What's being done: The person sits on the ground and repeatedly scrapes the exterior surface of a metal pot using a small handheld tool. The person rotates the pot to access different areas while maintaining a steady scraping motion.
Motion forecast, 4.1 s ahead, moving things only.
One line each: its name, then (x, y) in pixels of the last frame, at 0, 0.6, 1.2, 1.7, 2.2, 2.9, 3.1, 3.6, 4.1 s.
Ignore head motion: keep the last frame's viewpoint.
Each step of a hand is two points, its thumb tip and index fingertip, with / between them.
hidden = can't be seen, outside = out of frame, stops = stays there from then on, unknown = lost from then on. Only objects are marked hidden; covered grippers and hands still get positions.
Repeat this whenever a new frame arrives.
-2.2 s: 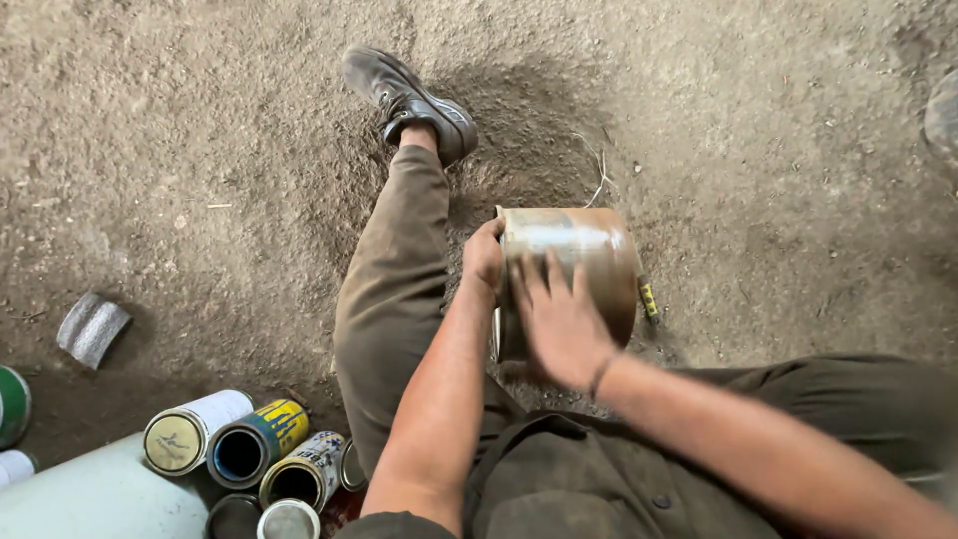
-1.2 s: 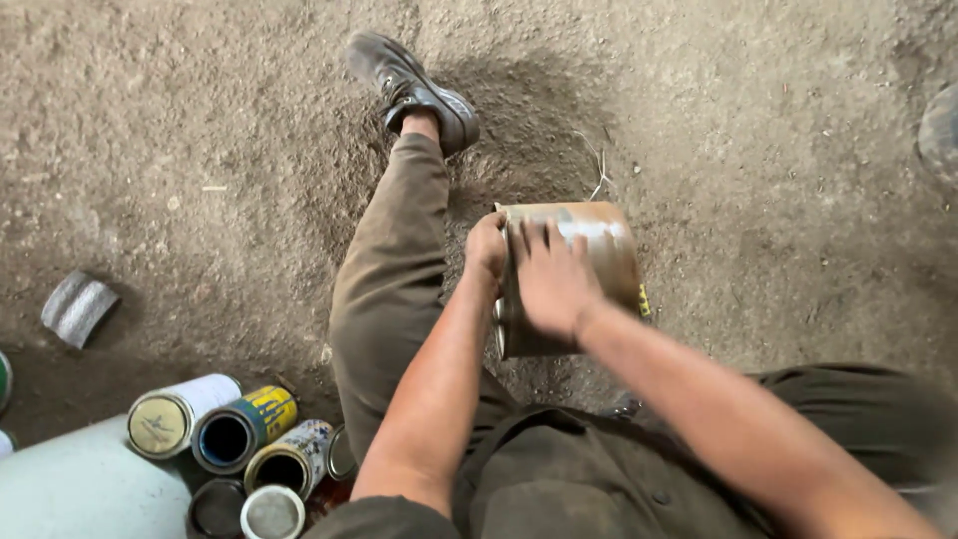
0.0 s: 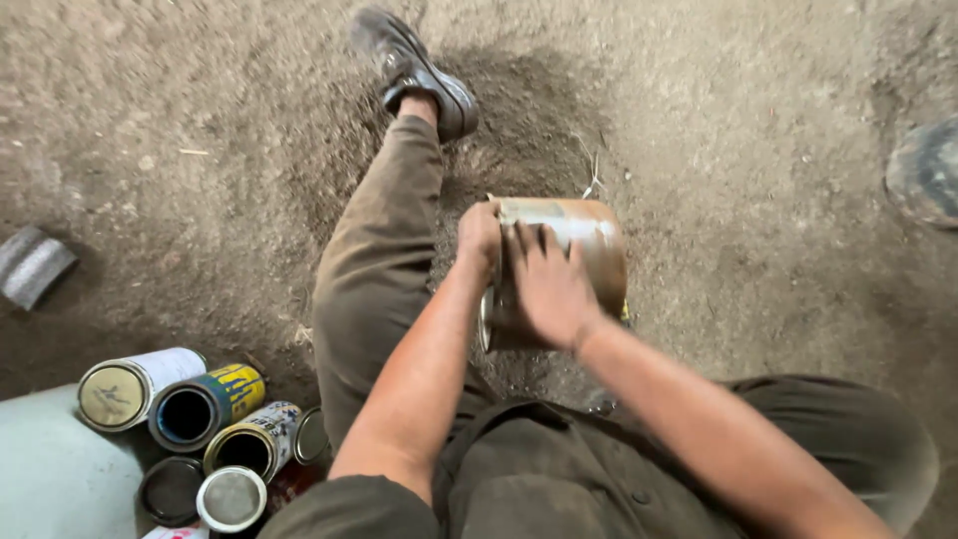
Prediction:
small folded piece of brown sandpaper: (524, 238) (567, 240) (566, 260) (584, 231) (578, 226) (536, 276) (527, 229) (520, 267) (516, 237)
left hand: (503, 212)/(509, 211) (492, 192)/(494, 204) (497, 192)/(495, 204) (505, 189)/(501, 200) (499, 191)/(494, 201) (493, 189)/(494, 198) (492, 188)/(495, 198) (478, 198)/(480, 205) (479, 199)/(483, 206)
right hand: (519, 283)/(516, 225) (516, 306)/(556, 217) (531, 335)/(561, 244) (533, 285)/(583, 212) (531, 270)/(576, 210) (493, 351)/(515, 247) (480, 318)/(519, 231) (485, 352)/(504, 251) (479, 330)/(510, 234)

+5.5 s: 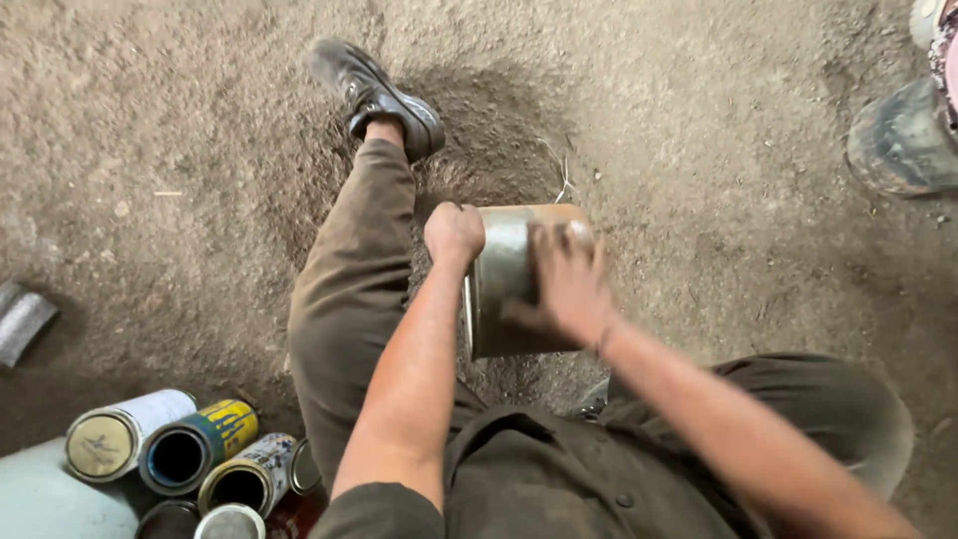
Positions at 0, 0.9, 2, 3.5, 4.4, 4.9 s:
small folded piece of brown sandpaper: (548, 241) (566, 277) (576, 240) (572, 238) (585, 245) (580, 237)
left hand: (469, 203)/(462, 214) (466, 206)/(458, 219) (469, 209)/(461, 222) (473, 216)/(466, 228) (485, 203)/(481, 216) (476, 207)/(471, 220)
right hand: (501, 314)/(542, 222) (523, 347)/(557, 259) (535, 284)/(577, 221) (527, 276)/(566, 209) (540, 309)/(588, 224) (534, 293)/(578, 217)

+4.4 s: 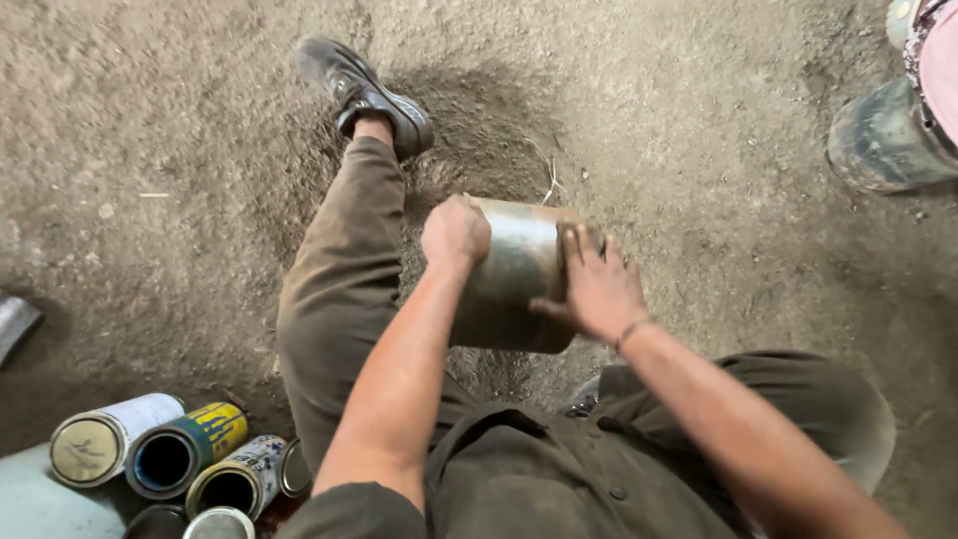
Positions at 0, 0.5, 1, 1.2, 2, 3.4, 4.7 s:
small folded piece of brown sandpaper: (572, 243) (567, 234) (555, 231) (550, 266) (541, 234) (577, 243) (551, 227)
left hand: (473, 202)/(470, 215) (464, 206)/(461, 219) (461, 208)/(461, 216) (463, 205)/(464, 214) (465, 202)/(465, 213) (473, 207)/(466, 224) (460, 228)/(457, 238)
right hand: (528, 306)/(575, 221) (522, 290)/(565, 215) (510, 296)/(553, 214) (516, 363)/(540, 259) (503, 307)/(533, 213) (530, 307)/(571, 222) (520, 256)/(548, 213)

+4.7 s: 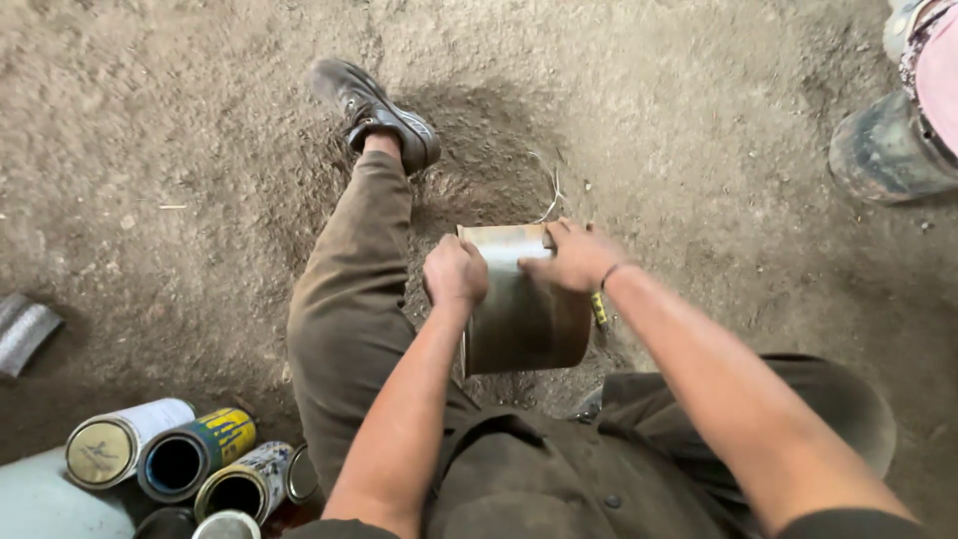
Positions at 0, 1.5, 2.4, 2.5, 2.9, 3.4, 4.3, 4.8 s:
small folded piece of brown sandpaper: (554, 237) (565, 274) (567, 263) (569, 252) (568, 243) (562, 230) stops
left hand: (466, 238)/(462, 248) (506, 274)/(496, 259) (495, 233)/(485, 229) (499, 233)/(488, 227) (502, 223)/(488, 227) (500, 218)/(484, 222) (510, 227)/(492, 224) (509, 223)/(490, 221)
right hand: (524, 265)/(551, 223) (579, 265)/(575, 251) (556, 262)/(565, 259) (562, 257)/(569, 258) (560, 246)/(564, 248) (555, 235)/(561, 242) (559, 230)/(564, 237) (558, 226)/(563, 230)

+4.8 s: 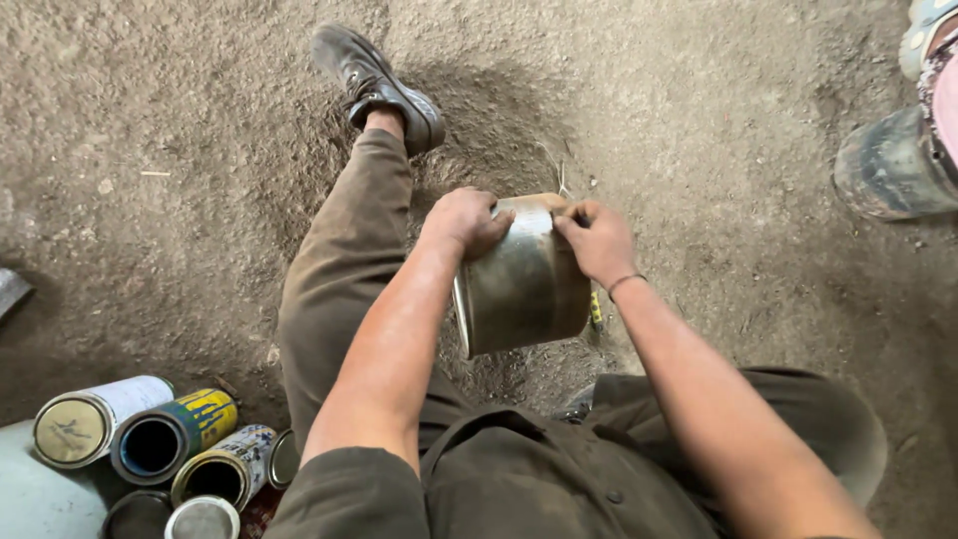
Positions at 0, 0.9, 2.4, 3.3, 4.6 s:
rusty metal pot: (521, 274) (522, 274) (522, 286) (521, 288) (525, 298)
small folded piece of brown sandpaper: (567, 219) (572, 229) (587, 247) (586, 253) (574, 236)
left hand: (512, 216)/(492, 212) (513, 219)/(492, 213) (531, 234)/(510, 227) (526, 237)/(506, 235) (515, 250)/(502, 253)
right hand: (562, 222)/(567, 227) (566, 232)/(568, 235) (579, 250)/(581, 247) (578, 257)/(579, 256) (565, 234)/(568, 235)

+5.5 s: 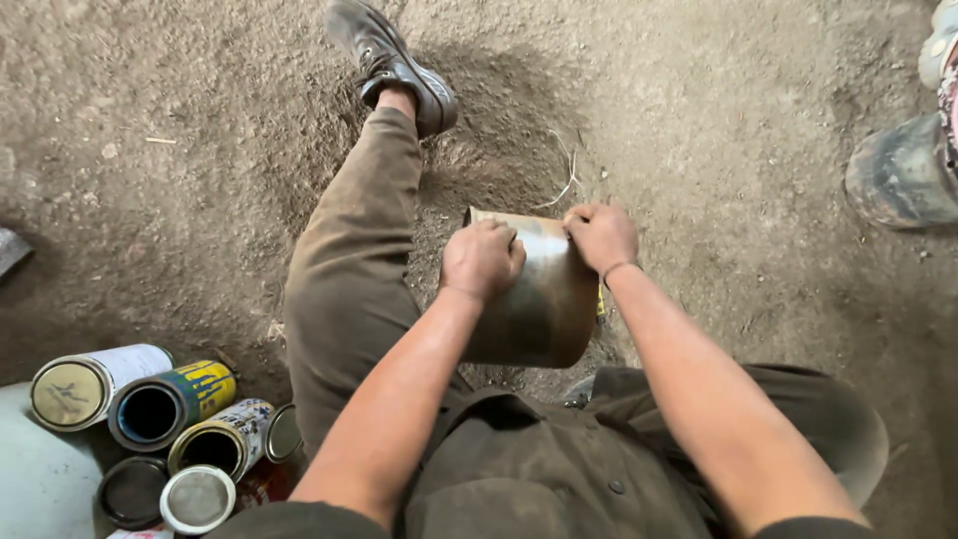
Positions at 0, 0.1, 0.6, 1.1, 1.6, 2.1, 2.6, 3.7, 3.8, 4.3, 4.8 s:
rusty metal pot: (528, 287) (529, 286) (526, 285) (527, 287) (529, 286) (528, 282) (527, 271) (524, 258) (522, 254) (520, 254) (520, 261)
small folded piece of brown sandpaper: (576, 220) (586, 237) (588, 237) (598, 242) (598, 249) (598, 251) (606, 248) (595, 235) (595, 230) (597, 236) (597, 218)
left hand: (519, 239)/(509, 243) (519, 236)/(509, 240) (515, 230)/(504, 237) (517, 232)/(510, 238) (519, 231)/(510, 238) (517, 222)/(506, 231) (512, 197)/(504, 205) (507, 209)/(491, 204) (530, 221)/(504, 196) (489, 200)/(454, 207) (500, 195)/(465, 202)
right hand: (569, 212)/(571, 210) (578, 237)/(576, 230) (575, 239)/(571, 233) (582, 251)/(580, 246) (581, 259)/(583, 257) (584, 263)/(583, 258) (587, 250)/(584, 241) (579, 241)/(574, 233) (577, 240)/(573, 232) (576, 242)/(576, 232) (579, 222)/(580, 218)

